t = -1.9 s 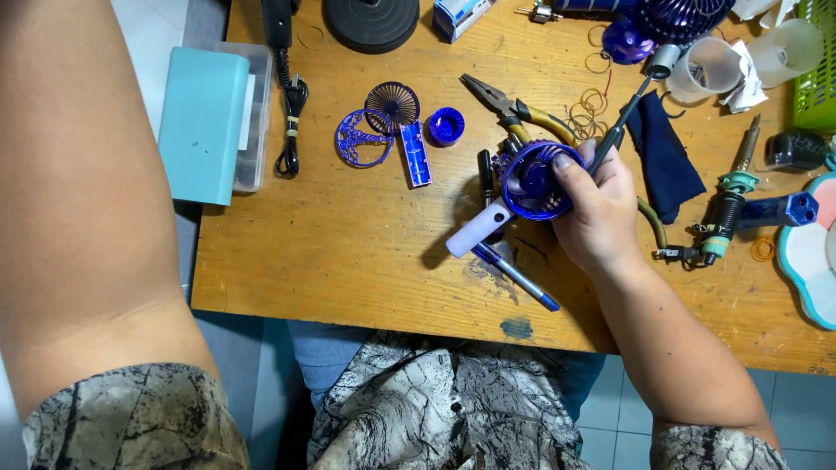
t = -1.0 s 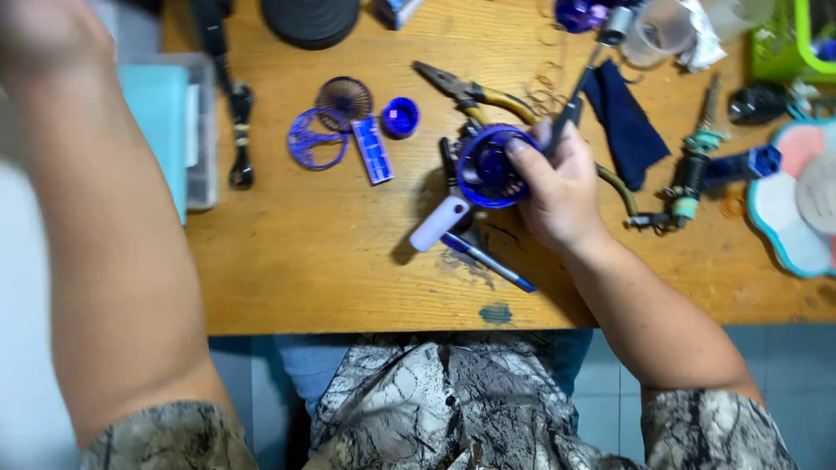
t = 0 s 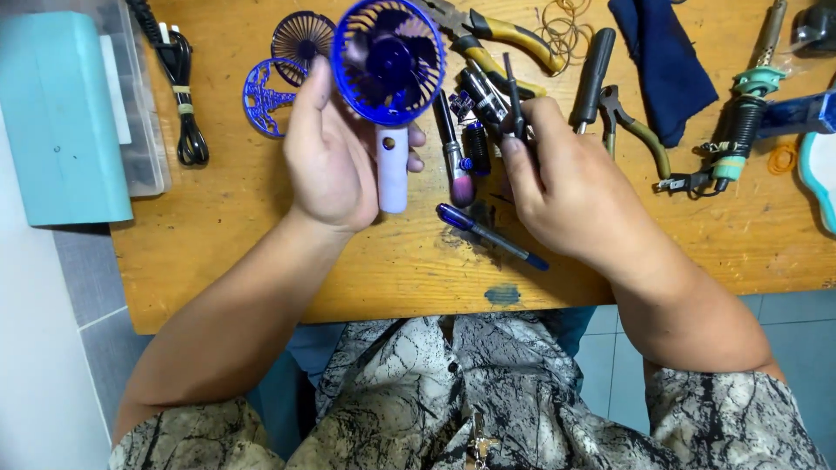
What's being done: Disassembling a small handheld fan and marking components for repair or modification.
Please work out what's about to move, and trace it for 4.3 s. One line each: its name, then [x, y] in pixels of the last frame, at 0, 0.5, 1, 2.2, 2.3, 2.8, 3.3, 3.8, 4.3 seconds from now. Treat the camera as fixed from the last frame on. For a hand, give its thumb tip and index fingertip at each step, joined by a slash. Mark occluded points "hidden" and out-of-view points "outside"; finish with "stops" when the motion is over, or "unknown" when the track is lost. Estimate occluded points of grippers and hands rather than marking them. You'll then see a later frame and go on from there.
blue fan housing with lavender handle: [389, 89] [350, 88] [314, 84] [419, 128] [431, 134] [460, 157] [472, 168] [463, 190] [473, 194]
dark blue fan propeller: [388, 59] [341, 55] [304, 55] [419, 102] [435, 108] [486, 158] [499, 163] hidden hidden
black screwdriver: [516, 111] [515, 117] [437, 177] [521, 158] [507, 142] stops
brush with pink bristles: [452, 151] [452, 151] [445, 149] [562, 85] stops
left hand: [318, 63]/[401, 67] [272, 71]/[360, 64] [237, 77]/[325, 54] [367, 98]/[403, 87] [391, 108]/[412, 77] [467, 168]/[451, 114] [455, 170]/[456, 116] [490, 230]/[472, 96] [499, 235]/[465, 111]
right hand: [507, 147]/[514, 135] [496, 146]/[515, 136] [452, 180]/[471, 185] [527, 173]/[554, 165] [520, 145]/[548, 148] [479, 165]/[475, 122] [488, 173]/[486, 119] [477, 198]/[476, 150] [481, 221]/[480, 161]

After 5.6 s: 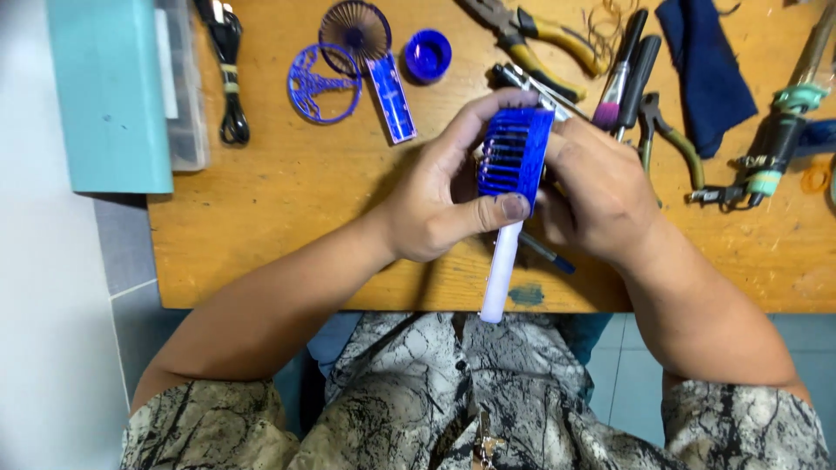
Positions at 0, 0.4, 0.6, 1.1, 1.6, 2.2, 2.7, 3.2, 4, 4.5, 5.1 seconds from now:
blue fan housing with lavender handle: [513, 176] [510, 178] [510, 179] [511, 176] [478, 135] [398, 97] [336, 189] [337, 146] stops
dark blue fan propeller: hidden hidden hidden hidden [626, 101] [514, 138] [485, 141] [495, 135] [484, 122] [462, 125] [470, 131]
left hand: [524, 207]/[528, 99] [520, 205]/[530, 104] [521, 207]/[526, 103] [521, 205]/[530, 105] [466, 140]/[479, 44] [394, 76]/[418, 34] [331, 178]/[320, 135] [378, 204]/[354, 156] [478, 141]/[482, 120] [455, 129]/[481, 88] [452, 121]/[485, 112]
right hand: [536, 176]/[524, 142] [535, 188]/[525, 141] [532, 179]/[526, 141] [529, 192]/[526, 136] [626, 127]/[620, 73] [502, 160]/[514, 94] [477, 157]/[485, 111] [487, 153]/[498, 107] [680, 50]/[686, 91] [525, 194]/[538, 174] [550, 116]/[570, 107]

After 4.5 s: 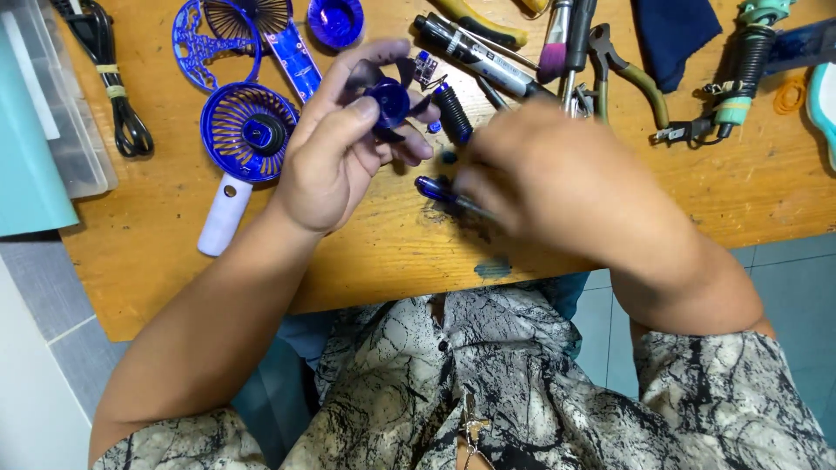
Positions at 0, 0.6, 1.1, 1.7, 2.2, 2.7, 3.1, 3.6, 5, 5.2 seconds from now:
dark blue fan propeller: [388, 102] [402, 106] [396, 100] [391, 90] [390, 94] [406, 100] [407, 107] [396, 113] [419, 111] [420, 111]
black and grey permanent marker: [481, 57] [481, 57] [474, 55] [530, 14] outside [623, 25] [562, 115] [489, 160] [505, 150] [507, 145]
black marker cap: hidden hidden hidden [527, 110] [488, 80] [450, 50] stops
left hand: [378, 108]/[404, 54] [376, 98]/[416, 81] [354, 75]/[416, 65] [339, 67]/[416, 63] [350, 78]/[422, 70] [386, 98]/[416, 76] [382, 109]/[401, 75] [376, 110]/[404, 76] [406, 126]/[417, 60] [409, 131]/[418, 57]
right hand: [474, 168]/[487, 143] [490, 75]/[510, 61] [495, 83]/[495, 37] [534, 19]/[499, 21] [533, 17]/[526, 10] [596, 31]/[612, 2] [527, 133]/[530, 87] [456, 168]/[466, 121] [475, 151]/[478, 119] [473, 158]/[476, 110]

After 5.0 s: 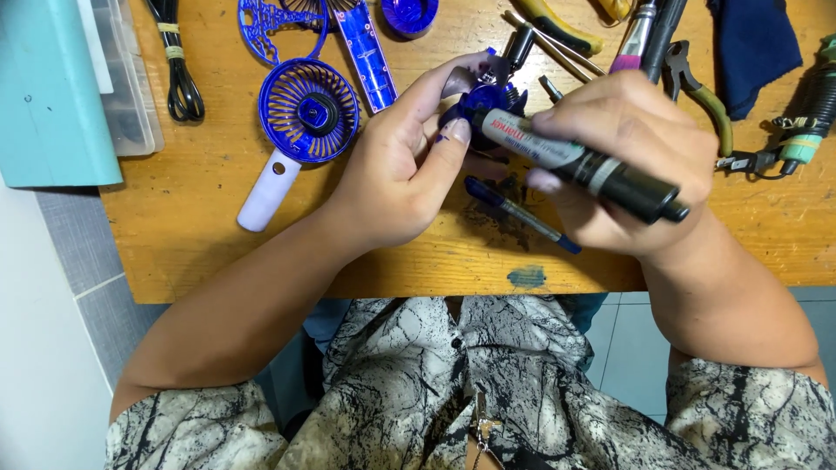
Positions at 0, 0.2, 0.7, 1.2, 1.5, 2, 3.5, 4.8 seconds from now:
black and grey permanent marker: [577, 163] [583, 160] [605, 150] [607, 143] [583, 150] [577, 154] [589, 166] [608, 153]
left hand: [467, 124]/[489, 57] [469, 129]/[490, 54] [474, 138]/[498, 71] [470, 142]/[499, 71] [467, 145]/[494, 76] [459, 144]/[485, 74] [474, 131]/[491, 70] [479, 133]/[498, 67]
right hand: [539, 159]/[546, 126] [540, 167]/[547, 117] [552, 166]/[558, 115] [548, 157]/[556, 115] [540, 157]/[547, 117] [535, 161]/[542, 117] [543, 171]/[547, 121] [558, 154]/[563, 116]

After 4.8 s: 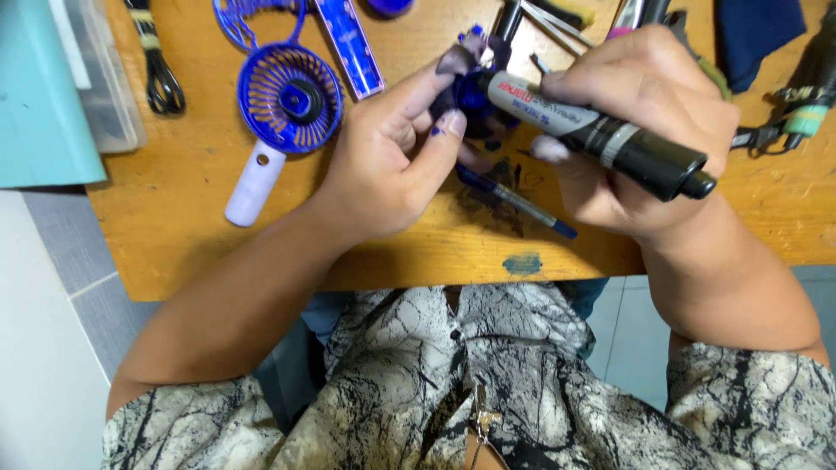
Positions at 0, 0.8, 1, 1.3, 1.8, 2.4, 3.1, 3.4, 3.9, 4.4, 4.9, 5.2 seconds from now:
dark blue fan propeller: [475, 94] [473, 94] [474, 95] [471, 94] [474, 93] [474, 93] [471, 107] [489, 114] [486, 100] [487, 94] [492, 107] [495, 107]
black and grey permanent marker: [594, 133] [587, 145] [588, 141] [570, 156] [580, 157] [572, 160] [588, 167] [605, 187] [590, 187] [588, 179] [624, 194] [620, 191]
left hand: [463, 118]/[480, 47] [461, 123]/[483, 75] [463, 124]/[484, 80] [461, 122]/[481, 80] [459, 121]/[477, 56] [461, 121]/[480, 70] [428, 85]/[469, 74] [439, 115]/[474, 81] [434, 105]/[455, 72] [434, 106]/[457, 63] [460, 160]/[476, 34] [469, 157]/[480, 39]
right hand: [543, 136]/[547, 97] [529, 140]/[532, 98] [524, 144]/[529, 107] [517, 155]/[521, 113] [524, 155]/[526, 108] [519, 156]/[522, 106] [534, 161]/[537, 115] [551, 173]/[552, 129] [526, 181]/[540, 136] [528, 177]/[536, 129] [558, 187]/[559, 140] [547, 187]/[552, 141]

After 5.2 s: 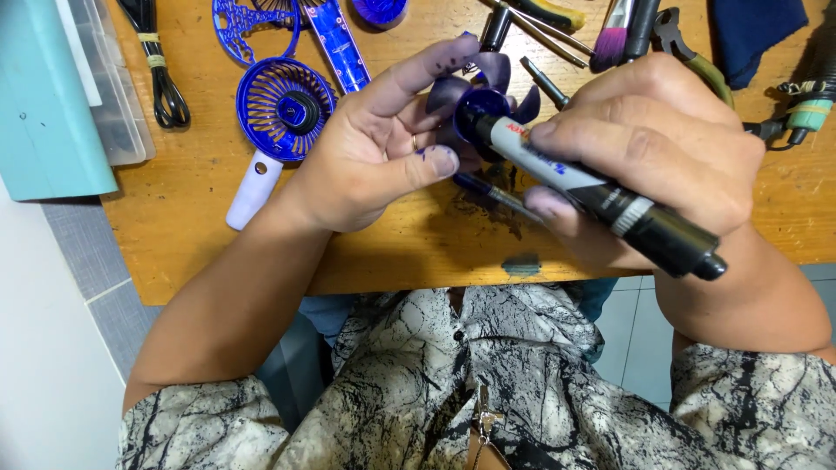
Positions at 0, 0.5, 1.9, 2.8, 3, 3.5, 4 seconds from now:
dark blue fan propeller: [482, 112] [472, 101] [457, 107] [466, 103] [470, 105] [468, 104] [465, 96]
black and grey permanent marker: [600, 195] [571, 177] [556, 167] [577, 153] stops
left hand: [458, 162]/[465, 46] [467, 137]/[463, 47] [453, 137]/[462, 61] [461, 138]/[463, 37] [461, 140]/[463, 39] [460, 138]/[461, 35] [459, 133]/[451, 33]
right hand: [528, 192]/[533, 146] [515, 170]/[515, 121] [504, 170]/[504, 119] [517, 163]/[517, 111] [515, 162]/[514, 109] [508, 168]/[509, 112] [513, 164]/[515, 106]

